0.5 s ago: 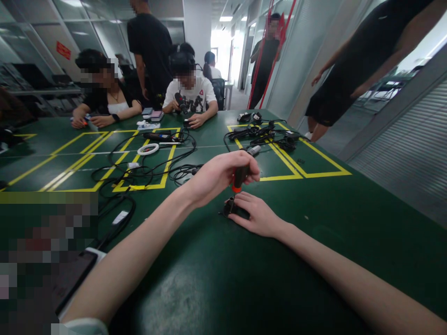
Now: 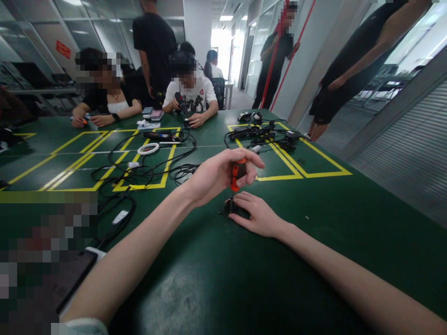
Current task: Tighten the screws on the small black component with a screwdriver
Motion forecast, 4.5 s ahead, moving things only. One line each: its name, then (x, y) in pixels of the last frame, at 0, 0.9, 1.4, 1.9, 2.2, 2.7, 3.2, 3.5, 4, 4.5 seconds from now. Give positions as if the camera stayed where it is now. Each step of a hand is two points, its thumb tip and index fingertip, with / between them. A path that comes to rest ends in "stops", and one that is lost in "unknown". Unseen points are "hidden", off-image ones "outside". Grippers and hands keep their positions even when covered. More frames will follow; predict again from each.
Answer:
left hand: (255, 153)/(257, 169) (274, 173)/(249, 172) (261, 159)/(256, 176) (254, 152)/(258, 169) (272, 176)/(250, 174) (256, 156)/(261, 180) (268, 166)/(246, 174) (250, 156)/(256, 178) (257, 172)/(241, 172) (252, 156)/(261, 176)

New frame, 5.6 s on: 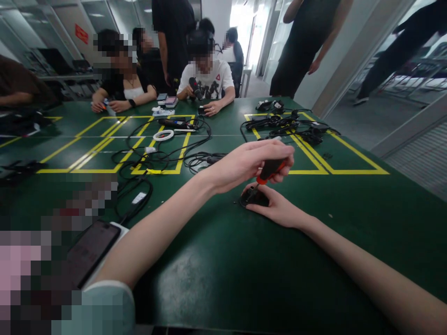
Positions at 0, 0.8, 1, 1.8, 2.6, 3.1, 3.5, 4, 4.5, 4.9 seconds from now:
orange and black screwdriver: (266, 174) (261, 170) (261, 167) (262, 171) (264, 163) (265, 168) (269, 166) (264, 168) stops
left hand: (308, 151)/(289, 165) (296, 146)/(277, 153) (285, 134)/(284, 158) (298, 156)/(272, 156) (282, 140)/(276, 156) (293, 157)/(268, 155) (287, 141)/(285, 171) (292, 142)/(276, 159) (297, 159)/(268, 160) (281, 141)/(279, 164)

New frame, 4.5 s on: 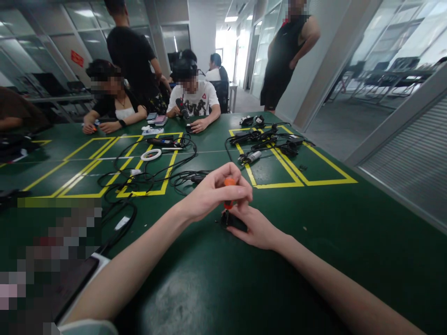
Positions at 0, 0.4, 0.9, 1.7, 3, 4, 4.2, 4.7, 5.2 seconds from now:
left hand: (251, 189)/(234, 186) (239, 172)/(243, 190) (238, 169)/(247, 191) (253, 194)/(238, 190) (252, 185)/(237, 184) (252, 191)/(238, 190) (252, 191)/(240, 185) (254, 194)/(236, 187) (256, 194)/(237, 184)

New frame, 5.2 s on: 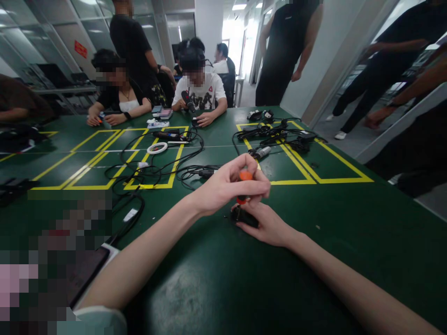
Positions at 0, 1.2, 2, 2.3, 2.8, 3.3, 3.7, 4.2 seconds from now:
left hand: (278, 188)/(253, 178) (275, 178)/(263, 181) (273, 175)/(264, 180) (268, 171)/(264, 180) (276, 182)/(258, 178) (274, 181)/(256, 178) (276, 171)/(261, 181) (273, 171)/(263, 185)

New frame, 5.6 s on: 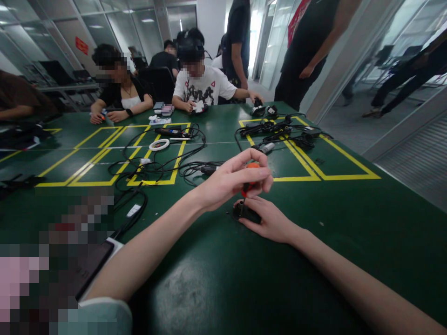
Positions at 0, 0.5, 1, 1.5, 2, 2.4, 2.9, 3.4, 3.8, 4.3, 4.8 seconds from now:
left hand: (277, 170)/(265, 171) (275, 169)/(261, 167) (281, 175)/(258, 171) (275, 166)/(270, 170) (265, 157)/(268, 168) (267, 159)/(267, 171) (275, 168)/(263, 167) (276, 170)/(260, 168) (266, 160)/(269, 171) (262, 156)/(267, 172) (260, 154)/(265, 170)
right hand: (240, 219)/(235, 210) (239, 219)/(235, 210) (239, 218)/(235, 210) (242, 214)/(240, 207) (243, 210)/(242, 203) stops

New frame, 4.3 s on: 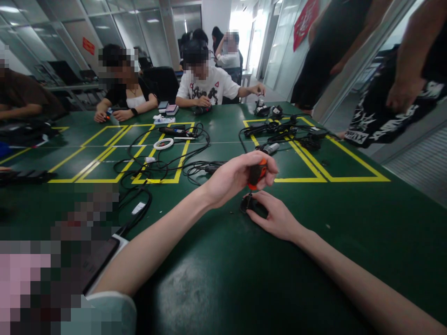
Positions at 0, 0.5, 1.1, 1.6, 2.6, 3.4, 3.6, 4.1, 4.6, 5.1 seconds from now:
small black component: (254, 206) (255, 206) (254, 206) (255, 205) (254, 206) (254, 205) (254, 206) (255, 206) (245, 205) (245, 205)
left hand: (270, 156)/(274, 172) (268, 153)/(272, 170) (265, 150)/(271, 167) (273, 157)/(267, 167) (279, 165)/(262, 166) (268, 152)/(270, 171) (280, 162)/(268, 168) (272, 155)/(275, 169) (292, 178)/(261, 174) (264, 167)/(261, 164)
right hand: (248, 209)/(245, 202) (248, 209)/(246, 203) (248, 209)/(245, 201) (248, 208)/(246, 203) (248, 209)/(245, 203) (248, 208)/(246, 203) (248, 209)/(245, 203) (248, 209)/(246, 203) (257, 194)/(260, 186) (252, 184)/(255, 181)

